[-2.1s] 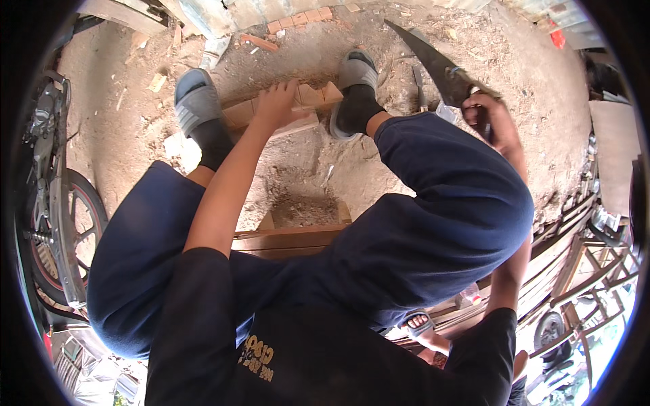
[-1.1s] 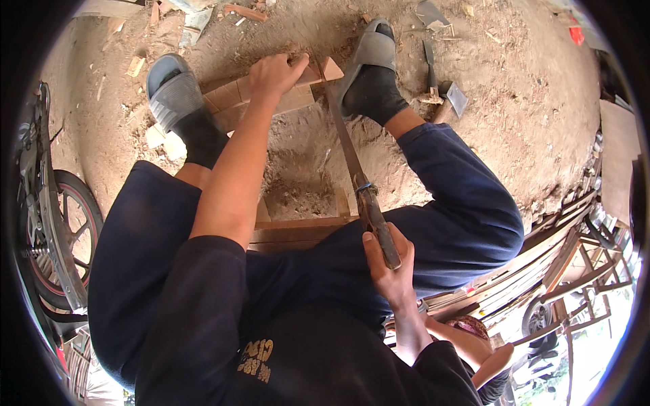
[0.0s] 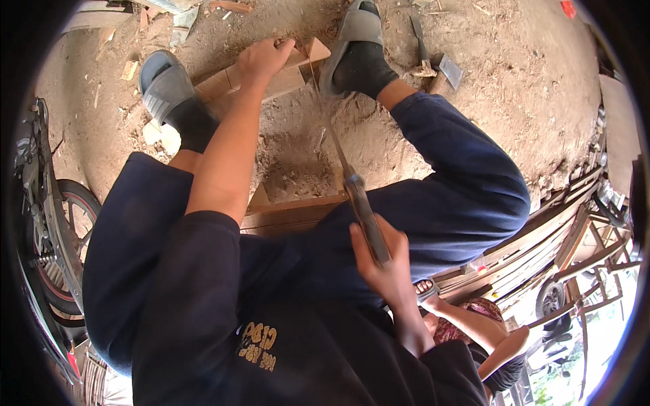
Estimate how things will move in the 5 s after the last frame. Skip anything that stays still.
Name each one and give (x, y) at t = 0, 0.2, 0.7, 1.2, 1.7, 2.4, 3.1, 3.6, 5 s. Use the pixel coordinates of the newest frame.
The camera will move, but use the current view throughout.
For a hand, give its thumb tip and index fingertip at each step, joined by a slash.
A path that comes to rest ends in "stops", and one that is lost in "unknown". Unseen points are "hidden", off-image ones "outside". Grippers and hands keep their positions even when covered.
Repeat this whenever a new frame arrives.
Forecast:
hand saw with wooden handle: (345, 165) (362, 184) (356, 164) (361, 193) (348, 178) (361, 197) (353, 185) (344, 167) hidden
left hand: (293, 42)/(274, 48) (292, 42)/(272, 48) (298, 45)/(275, 45) (300, 63)/(276, 46) (306, 72)/(281, 41) (301, 66)/(277, 37) (299, 75)/(273, 47) (304, 78)/(281, 49) (304, 69)/(285, 40)
right hand: (356, 231)/(362, 239) (373, 258)/(377, 265) (363, 230)/(370, 237) (369, 254)/(375, 267) (358, 237)/(366, 248) (370, 258)/(374, 268) (359, 243)/(365, 253) (348, 220)/(357, 232) unknown

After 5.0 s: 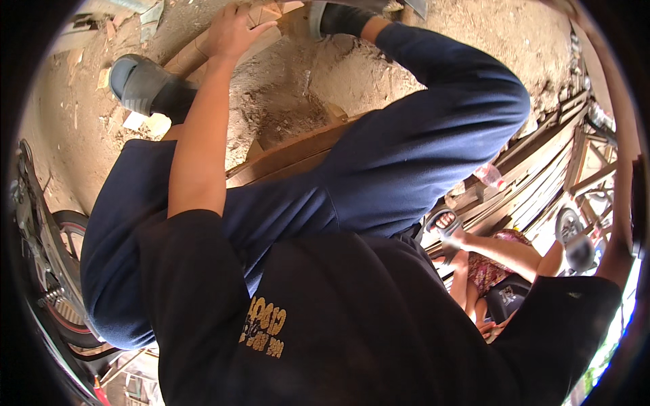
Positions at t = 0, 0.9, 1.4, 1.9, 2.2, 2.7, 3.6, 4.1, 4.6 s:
hand saw with wooden handle: hidden hidden (167, 6) outside (483, 32) (474, 51) outside outside outside
long wooden batten with cut marks: (208, 48) (120, 38) outside (215, 12) (235, 15) (236, 20) (194, 3) (210, 58) (210, 65)

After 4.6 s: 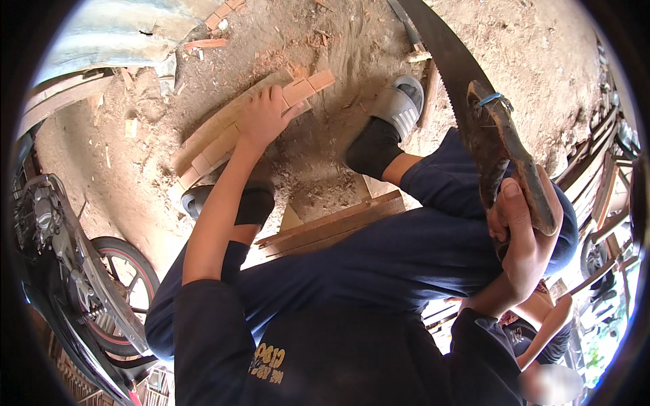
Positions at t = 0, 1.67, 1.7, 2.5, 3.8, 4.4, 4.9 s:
hand saw with wooden handle: (477, 101) (390, 227) (389, 227) (388, 243) (383, 245) (386, 244) (380, 236)
long wooden batten with cut marks: (244, 128) (240, 125) (240, 125) (238, 120) (238, 102) (238, 100) (237, 107)
left hand: (300, 106)/(275, 96) (301, 108)/(277, 89) (302, 107)/(277, 89) (306, 100)/(280, 73) (270, 74)/(257, 70) (264, 72)/(256, 72) (295, 83)/(278, 77)
right hand: (507, 176)/(505, 186) (403, 298)/(414, 304) (402, 299)/(413, 305) (390, 305)/(401, 308) (388, 297)/(397, 303) (389, 295)/(397, 296) (390, 291)/(398, 295)

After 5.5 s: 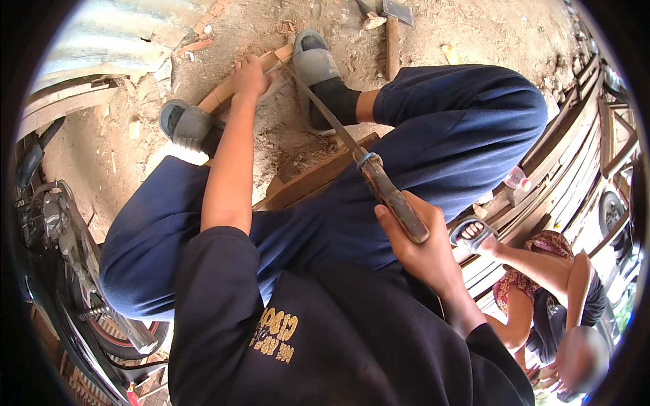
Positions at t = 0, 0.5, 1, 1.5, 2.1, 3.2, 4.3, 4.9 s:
hand saw with wooden handle: (355, 150) (322, 120) (348, 150) (315, 118) (339, 157) (348, 156) (313, 104) (306, 104)
left hand: (271, 75)/(250, 62) (278, 73)/(255, 62) (276, 72)/(256, 61) (272, 71)/(252, 59) (272, 70)/(247, 60) (273, 71)/(251, 59) (279, 71)/(261, 61) (284, 75)/(262, 66)
right hand: (373, 205)/(384, 214) (340, 170)/(356, 185) (367, 220)/(376, 222) (326, 164)/(337, 172) (352, 219)/(363, 223) (371, 218)/(383, 227) (342, 149)/(355, 162) (331, 154)/(346, 169)

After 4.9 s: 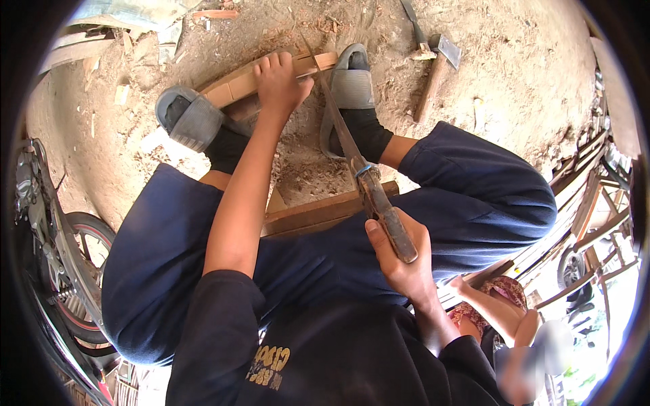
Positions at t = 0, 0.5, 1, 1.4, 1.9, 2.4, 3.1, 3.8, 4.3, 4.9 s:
hand saw with wooden handle: (352, 154) (351, 160) (351, 159) (364, 153) (381, 146) (381, 141) (422, 162) (374, 148) (376, 147) (402, 177)
long wooden batten with cut marks: (240, 83) (237, 83) (230, 85) (232, 84) (227, 87) (229, 85) (232, 85) (229, 87) (236, 86) (226, 86)
left hand: (308, 78)/(288, 61) (295, 78)/(282, 58) (291, 78)/(278, 58) (293, 79)/(281, 57) (283, 80)/(271, 58) (289, 80)/(279, 57) (300, 76)/(284, 53) (308, 77)/(285, 59) (312, 76)/(284, 58) (259, 89)/(254, 60)
right hand: (369, 222)/(378, 237) (348, 226)/(359, 237) (351, 226)/(362, 237) (371, 219)/(378, 229) (394, 199)/(397, 206) (387, 206)/(399, 209) (438, 240)/(434, 249) (410, 205)/(403, 220) (406, 209)/(404, 222) (418, 237)/(417, 248)

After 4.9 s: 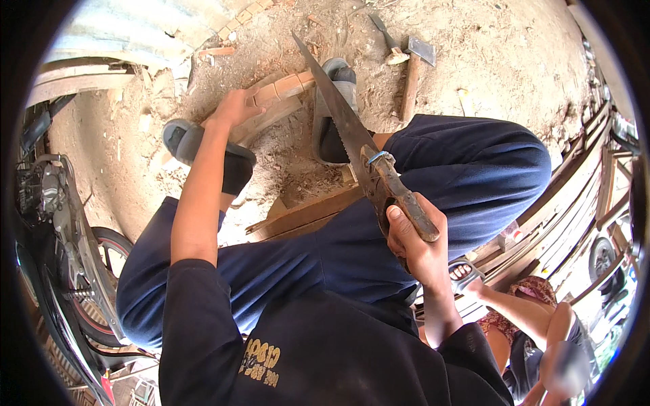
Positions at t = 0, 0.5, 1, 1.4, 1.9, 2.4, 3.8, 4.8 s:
hand saw with wooden handle: (364, 148) (365, 161) (357, 160) (359, 171) (361, 175) (349, 156) (344, 146) (346, 148)
long wooden batten with cut marks: (234, 110) (232, 108) (238, 103) (239, 102) (242, 100) (238, 104) (242, 100) (242, 99)
left hand: (261, 111)/(256, 87) (265, 109)/(259, 88) (299, 96)/(277, 74) (307, 93)/(282, 78) (298, 91)/(279, 78) stops
right hand: (390, 206)/(395, 221) (386, 219)/(396, 234) (380, 221)/(392, 233) (374, 233)/(388, 243) (367, 239)/(381, 248) (356, 220)/(374, 238) (359, 208)/(368, 220) (362, 213)/(375, 228)

